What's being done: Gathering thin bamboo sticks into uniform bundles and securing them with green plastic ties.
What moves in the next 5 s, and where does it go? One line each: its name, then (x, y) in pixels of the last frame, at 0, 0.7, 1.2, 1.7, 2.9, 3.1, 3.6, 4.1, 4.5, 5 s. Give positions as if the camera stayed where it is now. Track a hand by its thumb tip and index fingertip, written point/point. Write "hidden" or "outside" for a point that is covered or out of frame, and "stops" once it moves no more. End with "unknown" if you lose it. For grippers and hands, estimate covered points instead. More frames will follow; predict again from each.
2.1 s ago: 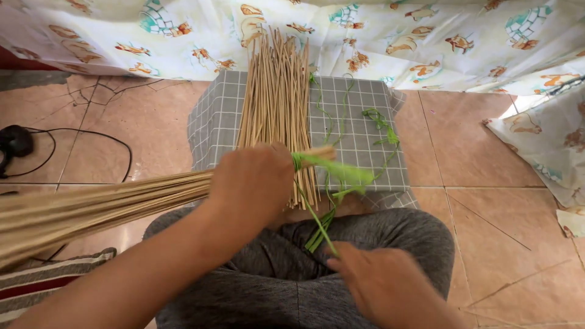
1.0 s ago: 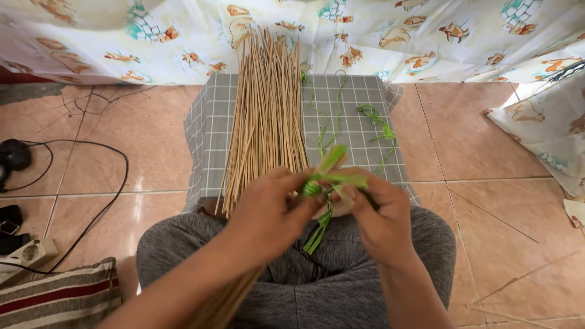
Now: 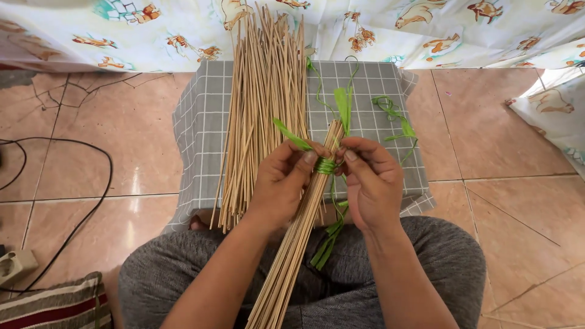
bundle of thin bamboo sticks: (291, 247) (295, 249) (294, 249) (297, 242) (295, 253) (292, 254) (289, 256) (291, 256) (292, 260) (299, 252)
green plastic tie: (325, 165) (332, 164) (326, 168) (324, 168) (340, 167) (340, 161) (330, 160) (330, 170) (336, 176) (335, 175)
left hand: (316, 152)/(323, 151) (326, 156)/(330, 151) (319, 153)/(322, 149) (305, 148)/(316, 141) (334, 166)/(339, 148) (335, 162)/(334, 153) (332, 157)/(333, 151) (335, 161)/(338, 151) (328, 158)/(333, 157) (323, 163)/(337, 159)
right hand: (348, 154)/(347, 141) (353, 149)/(354, 139) (347, 151)/(347, 143) (345, 151)/(346, 139) (347, 155)/(363, 127) (342, 158)/(349, 144) (337, 173)/(348, 129) (346, 146)/(345, 144) (346, 149)/(344, 139) (351, 179)/(353, 143)

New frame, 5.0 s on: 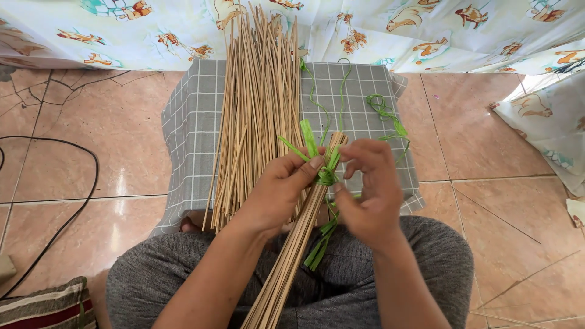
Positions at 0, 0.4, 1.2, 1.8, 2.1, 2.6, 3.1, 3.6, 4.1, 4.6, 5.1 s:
bundle of thin bamboo sticks: (291, 251) (286, 251) (278, 248) (318, 215) (277, 90) (263, 92) (471, 96) (484, 96) (400, 85) (414, 88) (389, 101)
green plastic tie: (326, 175) (321, 172) (304, 170) (444, 135) (354, 203) (340, 216) (419, 206) (429, 196) (386, 149) (420, 174) (395, 163)
left hand: (314, 162)/(328, 159) (319, 161)/(324, 160) (289, 143)/(294, 150) (246, 137)/(262, 113) (304, 179)/(289, 123) (291, 167)/(276, 130) (181, 160)/(164, 154) (190, 171)/(155, 159) (243, 149)/(224, 131) (254, 157)/(236, 137) (238, 165)/(221, 148)
right hand: (341, 179)/(344, 143) (330, 170)/(329, 166) (333, 181)/(329, 184) (415, 157)/(417, 138) (329, 196)/(334, 193) (317, 216)/(317, 176) (407, 191)/(435, 173) (420, 188)/(451, 167) (379, 141)/(387, 125) (406, 178)/(420, 151) (380, 165)/(402, 147)

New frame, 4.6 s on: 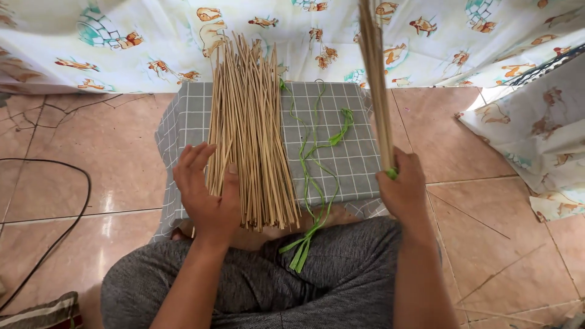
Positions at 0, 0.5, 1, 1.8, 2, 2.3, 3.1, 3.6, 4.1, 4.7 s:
bundle of thin bamboo sticks: (379, 96) (360, 109) (353, 120) stops
green plastic tie: (391, 174) (370, 165) (360, 159) (356, 161) (355, 161) (355, 162) (350, 162) stops
left hand: (233, 163)/(216, 146) (220, 172)/(204, 158) (217, 159)/(203, 162) (222, 158)/(211, 165) (220, 153)/(215, 158) (222, 158)/(214, 156) (222, 150)/(218, 147) (234, 151)/(215, 143) (236, 150)/(214, 139) (223, 151)/(209, 139)
right hand: (379, 178)/(390, 153) (355, 167)/(375, 150) (352, 165)/(369, 151) (352, 165)/(367, 153) (351, 164)/(367, 152) (351, 164)/(367, 152) (351, 163)/(366, 150) (352, 164)/(367, 150) (348, 164)/(364, 149) (349, 168)/(363, 151)

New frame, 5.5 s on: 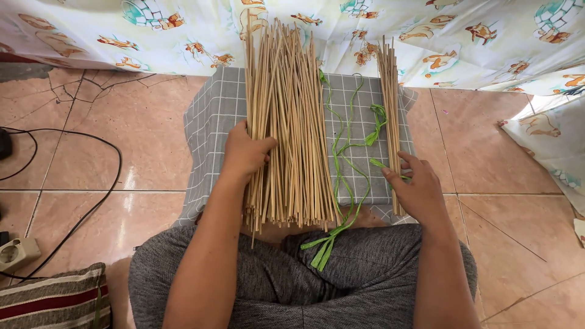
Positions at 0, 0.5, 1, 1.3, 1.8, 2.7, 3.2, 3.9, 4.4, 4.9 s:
bundle of thin bamboo sticks: (257, 126) (255, 126) (255, 128) (252, 126) (250, 92) (172, 76) (203, 68) (178, 68) (200, 67) (203, 65)
left hand: (269, 144)/(257, 131) (268, 138)/(260, 130) (261, 125)/(267, 127) (258, 116)/(268, 113) (288, 120)/(285, 101) (215, 83)/(209, 88) (235, 88)/(235, 91) (230, 87)/(231, 78) (244, 94)/(239, 93) (234, 85)/(236, 89)

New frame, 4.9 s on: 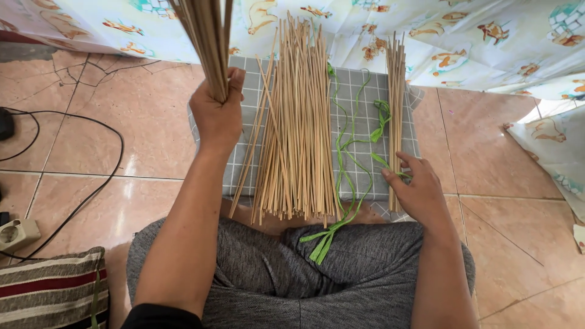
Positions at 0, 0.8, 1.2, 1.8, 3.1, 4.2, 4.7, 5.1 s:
bundle of thin bamboo sticks: (210, 50) (215, 63) (289, 81) (182, 54) (273, 95) (209, 168) (198, 176) (198, 178)
green plastic tie: hidden hidden (348, 145) (348, 145) (348, 145) (348, 145) (356, 211) (373, 203)
left hand: (241, 72)/(242, 76) (271, 78)/(270, 96) (351, 150)/(343, 146) (242, 74)/(240, 80) (334, 135)/(331, 152) (313, 200)/(327, 172) (287, 161)/(284, 169) (285, 167)/(284, 166)
right hand: (383, 171)/(398, 155) (373, 158)/(402, 135) (308, 184)/(326, 130) (336, 172)/(360, 138) (295, 202)/(305, 171) (344, 211)/(343, 202) (360, 215)/(352, 213) (378, 211)/(366, 198)

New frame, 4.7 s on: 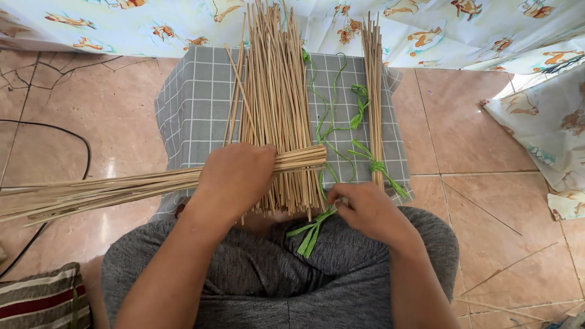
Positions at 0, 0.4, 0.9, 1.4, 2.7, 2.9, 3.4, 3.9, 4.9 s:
bundle of thin bamboo sticks: (165, 183) (164, 185) (203, 186) (204, 185) (136, 168) (163, 181) (156, 177) (140, 178) (173, 199)
green plastic tie: (331, 208) (346, 200) (349, 153) (290, 187) (255, 220) (300, 256) (279, 206) (276, 194) (317, 221)
left hand: (261, 158)/(258, 167) (259, 165)/(258, 164) (291, 186)/(292, 156) (284, 175)/(309, 147) (256, 145)/(258, 152) (285, 183)/(288, 187) (265, 159)/(266, 165) (263, 159)/(259, 163) (278, 192)/(275, 191)
right hand: (340, 205)/(332, 205) (357, 201)/(345, 189) (326, 153)/(330, 149) (310, 176)/(308, 168) (315, 216)/(308, 209) (333, 161)/(328, 156) (315, 230)/(305, 229) (309, 245)/(314, 242) (314, 238)/(300, 235)

